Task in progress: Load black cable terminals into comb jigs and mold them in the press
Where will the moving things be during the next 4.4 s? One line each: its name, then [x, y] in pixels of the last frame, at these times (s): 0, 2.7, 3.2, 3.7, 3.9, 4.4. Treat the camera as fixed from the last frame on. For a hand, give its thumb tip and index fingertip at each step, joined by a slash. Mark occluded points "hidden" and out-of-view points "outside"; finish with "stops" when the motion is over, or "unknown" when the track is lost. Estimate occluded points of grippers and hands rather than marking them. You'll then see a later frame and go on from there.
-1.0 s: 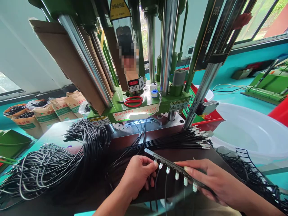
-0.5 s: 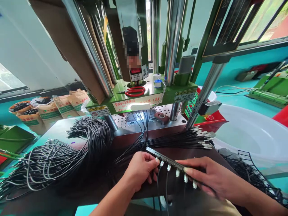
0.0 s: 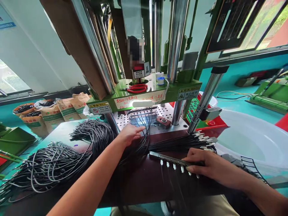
metal comb jig: [142, 112] hidden [143, 113] [137, 133] [136, 134] [138, 131]
bunch of black cables: [144, 138] [140, 125] [112, 129] [87, 133] hidden hidden
bunch of black cables: [176, 183] [168, 174] [168, 174] [168, 174] [168, 174] [175, 178]
left hand: [146, 127]/[143, 129] [143, 121]/[145, 120] unknown

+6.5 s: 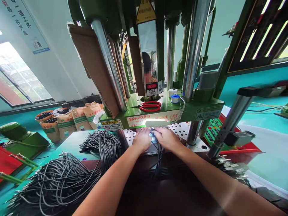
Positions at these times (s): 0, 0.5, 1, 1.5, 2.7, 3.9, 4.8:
left hand: [150, 136]/[151, 130] [148, 137]/[151, 130] [149, 134]/[148, 129] [145, 136]/[146, 130] [151, 131]/[155, 128] [153, 131]/[154, 133] [148, 147]/[150, 146]
right hand: [156, 131]/[153, 130] [160, 134]/[154, 132] [161, 134]/[156, 133] [161, 134]/[156, 133] [167, 128]/[165, 127] [165, 130]/[162, 130] [160, 136]/[160, 138]

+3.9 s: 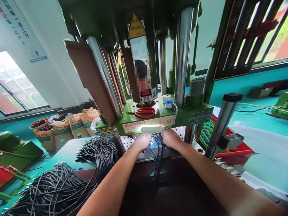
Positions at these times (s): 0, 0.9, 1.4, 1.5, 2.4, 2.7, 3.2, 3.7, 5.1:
left hand: [150, 136]/[152, 137] [145, 153]/[148, 152] [156, 160]/[156, 162] [156, 159]/[156, 162] [152, 156]/[153, 160] [152, 156]/[152, 161] [154, 156]/[152, 160] [155, 154]/[151, 158] unknown
right hand: [162, 135]/[159, 134] [157, 141]/[157, 143] [151, 142]/[153, 144] [150, 142]/[152, 145] [149, 147]/[149, 148] [150, 148]/[152, 148] [146, 139]/[146, 137] [146, 137]/[146, 137] [150, 142]/[150, 140]

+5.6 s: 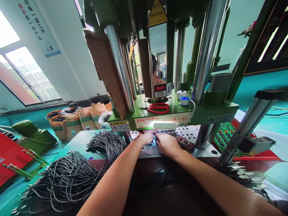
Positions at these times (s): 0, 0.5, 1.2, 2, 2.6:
bunch of black cables: [165, 166] [164, 168] [166, 157] stops
right hand: [159, 140]/[156, 137] [161, 142]/[157, 141] [161, 135]/[162, 132] [162, 135]/[161, 129] [164, 134]/[162, 131]

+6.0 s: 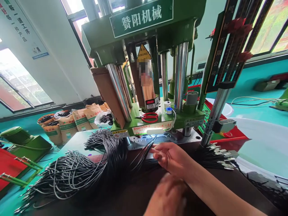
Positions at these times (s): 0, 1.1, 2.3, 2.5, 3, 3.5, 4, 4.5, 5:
metal comb jig: [146, 148] [146, 148] [146, 148] [146, 148] [146, 148] [146, 148] [146, 148] [158, 148] [191, 164]
bunch of black cables: [143, 154] [152, 152] stops
bunch of black cables: hidden hidden hidden hidden hidden [200, 193] [182, 190] [176, 191] [185, 193]
large bundle of straight black cables: [198, 157] [176, 159] [175, 158] [176, 158] [175, 157] [198, 163] stops
left hand: [185, 204]/[192, 187] [142, 162]/[141, 162] [147, 170]/[145, 160] [145, 166]/[145, 160] [143, 161]/[143, 157] outside/[185, 207] [187, 187]/[185, 181] [181, 185]/[176, 179] [200, 188]/[194, 187]
right hand: [155, 149]/[154, 146] [160, 166]/[158, 157] [153, 157]/[157, 160] [152, 158]/[157, 162] [183, 157]/[185, 157] [222, 178]/[220, 178] [170, 161]/[162, 163] [174, 150]/[171, 146] [201, 170]/[191, 164]

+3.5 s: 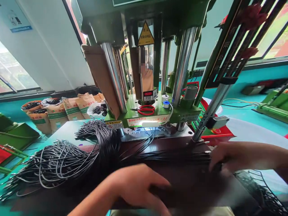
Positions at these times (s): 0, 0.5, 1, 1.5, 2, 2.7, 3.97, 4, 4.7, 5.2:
metal comb jig: [146, 139] [146, 139] [152, 140] [183, 157] [181, 157] [189, 163] [182, 161] [181, 161] [192, 167] [191, 165]
bunch of black cables: [189, 183] [172, 180] [167, 181] [175, 183] [176, 184] [175, 183] [174, 181] stops
left hand: outside/[175, 196] [178, 177]/[176, 172] [172, 175]/[167, 170] [190, 178]/[184, 177] [193, 180]/[186, 180] [181, 173]/[179, 171] [191, 177]/[184, 180] [191, 177]/[184, 180] [178, 173]/[174, 172] [186, 171]/[179, 174]
right hand: [211, 170]/[208, 170] [163, 153]/[155, 155] [167, 143]/[164, 139] [191, 162]/[182, 156] [189, 164]/[180, 156] [195, 167]/[185, 158] [189, 170]/[180, 161] [189, 170]/[180, 161] [198, 170]/[186, 162] [196, 168]/[186, 163]

